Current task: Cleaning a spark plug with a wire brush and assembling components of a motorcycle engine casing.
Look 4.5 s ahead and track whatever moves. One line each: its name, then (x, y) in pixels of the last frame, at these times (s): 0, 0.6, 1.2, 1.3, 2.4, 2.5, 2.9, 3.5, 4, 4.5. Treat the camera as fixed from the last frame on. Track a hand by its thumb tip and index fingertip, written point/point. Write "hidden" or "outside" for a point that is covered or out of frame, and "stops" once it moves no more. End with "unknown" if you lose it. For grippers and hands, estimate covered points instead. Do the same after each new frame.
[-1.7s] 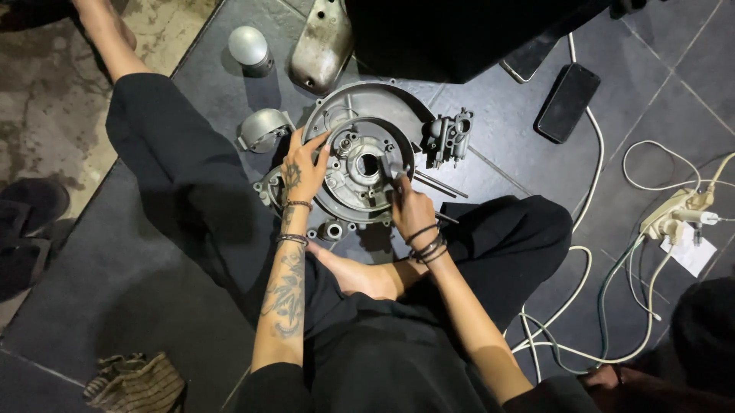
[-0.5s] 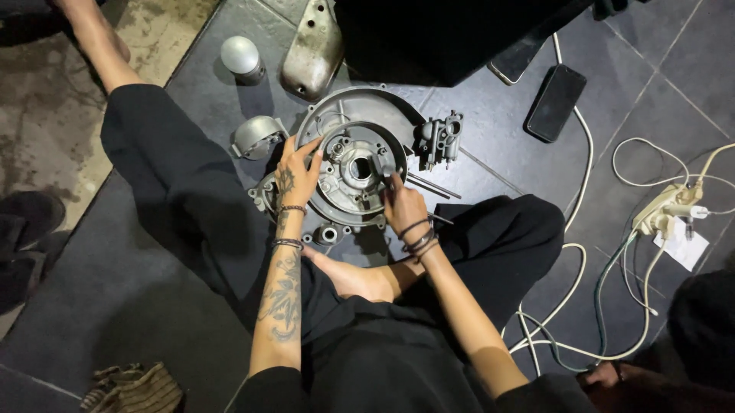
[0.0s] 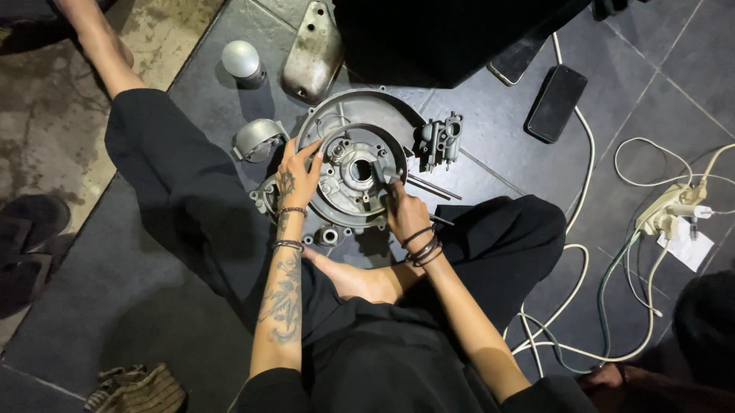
wire brush: (388, 178) (453, 186) (539, 103) (543, 100) (386, 182) (382, 180) (380, 169) (380, 167) (374, 153) (375, 149)
right hand: (388, 199)/(391, 189) (446, 187)/(451, 178) (537, 119)/(548, 111) (534, 118)/(541, 115) (387, 200)/(385, 181) (384, 198)/(384, 180) (381, 189)/(380, 170) (378, 187)/(377, 171) (373, 171)/(372, 155) (374, 170)/(375, 154)

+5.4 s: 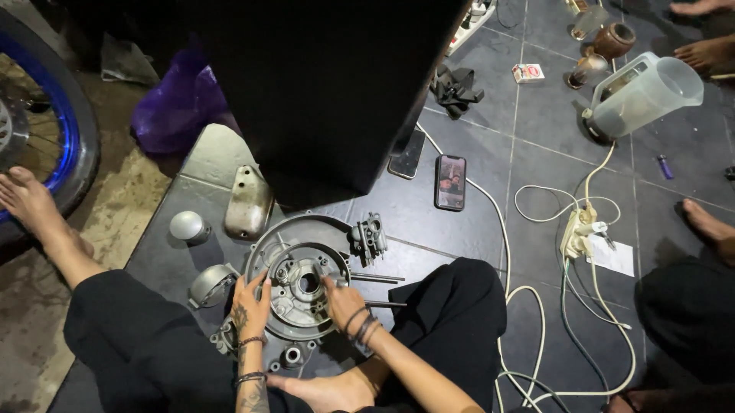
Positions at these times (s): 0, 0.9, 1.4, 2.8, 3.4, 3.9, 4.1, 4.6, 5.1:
wire brush: (325, 279) (314, 271) (311, 261) (315, 277) (318, 289) (320, 294) (318, 276) (315, 266) (311, 275)
right hand: (333, 293)/(325, 275) (321, 283)/(317, 270) (320, 276)/(316, 262) (322, 291)/(320, 276) (323, 297)/(319, 283) (324, 305)/(317, 294) (323, 291)/(323, 276) (328, 280)/(323, 265) (320, 284)/(319, 278)

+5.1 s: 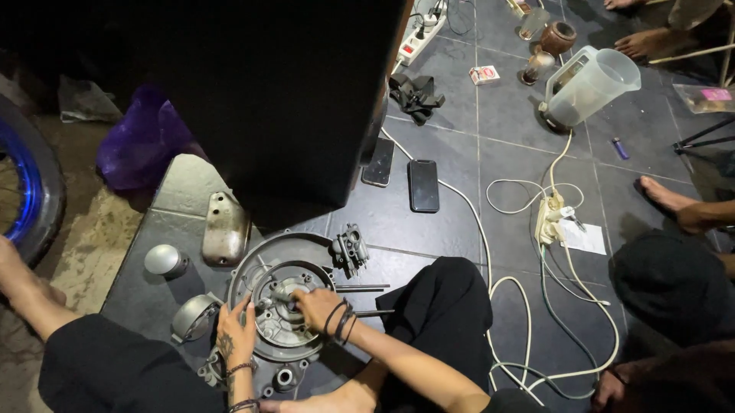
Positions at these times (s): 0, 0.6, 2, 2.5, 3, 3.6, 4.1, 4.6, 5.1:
wire brush: (292, 295) (289, 290) (314, 302) (315, 305) (317, 299) (316, 316) (313, 317) (302, 329) (324, 307)
spark plug: hidden hidden hidden (289, 314) (287, 324) (269, 334) (281, 337) (255, 335) (288, 327)
left hand: (252, 307)/(247, 296) (253, 306)/(246, 294) (251, 290)/(257, 287) (289, 323)/(294, 311) (295, 326)/(295, 324) (272, 334)/(274, 331) (292, 334)/(287, 321) (275, 330)/(273, 319) (287, 332)/(286, 305)
right hand: (302, 303)/(300, 297) (301, 299)/(303, 291) (325, 310)/(318, 298) (326, 319)/(318, 306) (332, 319)/(325, 304) (332, 333)/(323, 318) (331, 322)/(314, 316) (344, 348)/(329, 329) (333, 294)/(332, 302)

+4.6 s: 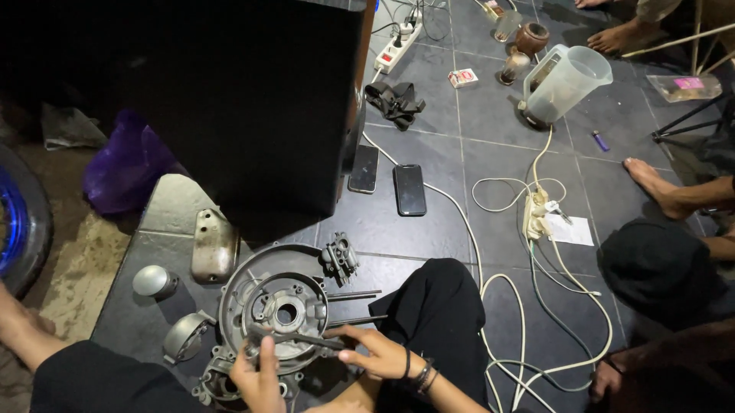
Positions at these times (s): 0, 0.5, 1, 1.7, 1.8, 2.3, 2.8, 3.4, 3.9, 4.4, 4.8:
wire brush: (299, 337) (319, 313) (322, 328) (326, 327) (331, 330) (325, 332) (322, 336) (323, 332) (333, 333) stops
spark plug: (254, 346) (285, 336) (291, 351) (296, 353) (296, 356) (293, 356) (292, 362) (297, 357) (292, 358) (290, 359) (284, 363)
left hand: (274, 341)/(271, 330) (285, 341)/(282, 315) (282, 351)/(281, 337) (295, 354)/(292, 344) (295, 355)/(294, 346) (291, 356)/(289, 347) (292, 362)/(293, 352) (297, 361)/(299, 350) (296, 359)/(293, 349) (292, 359)/(289, 349) (284, 365)/(283, 356)
right hand: (341, 353)/(326, 335) (327, 300)/(327, 308) (311, 331)/(323, 323) (316, 336)/(325, 332) (316, 340)/(327, 333) (314, 340)/(323, 334) (314, 340)/(327, 335) (318, 334)/(332, 331) (323, 333)/(337, 328) (322, 325)/(333, 322) (320, 334)/(332, 331)

